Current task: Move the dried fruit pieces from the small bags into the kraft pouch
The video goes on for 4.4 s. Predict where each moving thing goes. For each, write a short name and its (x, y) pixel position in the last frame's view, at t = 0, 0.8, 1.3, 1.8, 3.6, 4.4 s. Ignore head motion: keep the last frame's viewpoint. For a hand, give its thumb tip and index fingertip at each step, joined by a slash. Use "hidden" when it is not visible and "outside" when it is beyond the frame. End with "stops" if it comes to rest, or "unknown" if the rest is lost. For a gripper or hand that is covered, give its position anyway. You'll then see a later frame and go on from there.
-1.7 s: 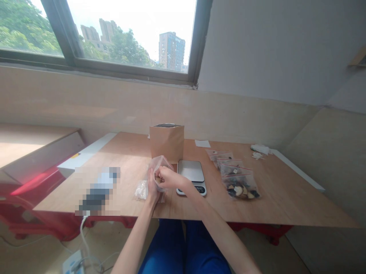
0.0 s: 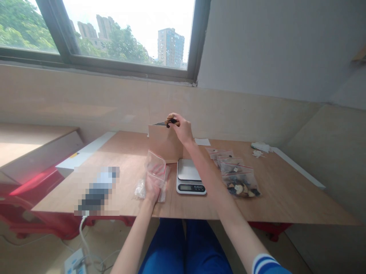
clear zip bag: (156, 170) (156, 169) (155, 170) (155, 171) (179, 180) (169, 181)
handful of dark dried fruit pieces: (172, 122) (168, 125) (165, 129) hidden hidden hidden
right hand: (170, 124)/(167, 117) (170, 129)/(163, 125) (168, 132)/(166, 128) (168, 133)/(163, 132) (190, 164)/(191, 171) (181, 177)/(179, 181)

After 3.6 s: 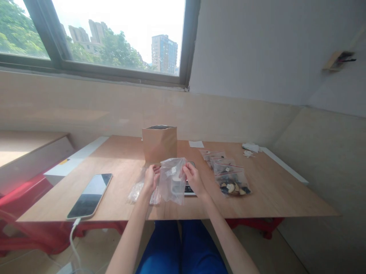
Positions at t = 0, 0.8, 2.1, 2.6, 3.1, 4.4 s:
clear zip bag: (172, 180) (163, 182) (150, 185) stops
clear zip bag with dried fruit: (232, 181) (232, 181) (234, 180) (228, 188) (186, 182) (182, 177)
right hand: (184, 166)/(184, 172) (174, 178)/(173, 183) (226, 189)/(230, 184) (246, 192)/(238, 187) (191, 204)/(182, 193) (183, 175)/(181, 179)

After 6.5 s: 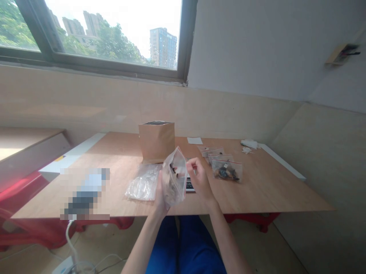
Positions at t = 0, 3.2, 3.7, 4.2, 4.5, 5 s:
clear zip bag with dried fruit: (174, 177) hidden (153, 171) (154, 173) (154, 173) (152, 170)
right hand: (188, 162)/(188, 168) (161, 129)/(153, 120) (156, 161)/(156, 163) (145, 186)/(152, 177) unknown

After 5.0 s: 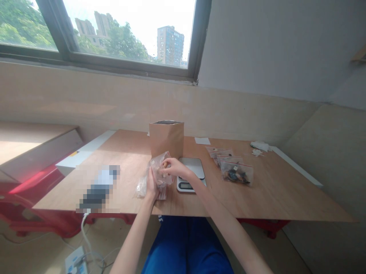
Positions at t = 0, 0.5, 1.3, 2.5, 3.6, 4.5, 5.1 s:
handful of tan dried fruit pieces: (164, 169) (166, 161) (174, 120) (168, 122) (165, 121) stops
right hand: (163, 173)/(162, 171) (164, 164)/(162, 160) (175, 118)/(176, 116) (166, 122)/(166, 121) (164, 124)/(164, 125) (163, 125)/(164, 129) (164, 125)/(165, 119)

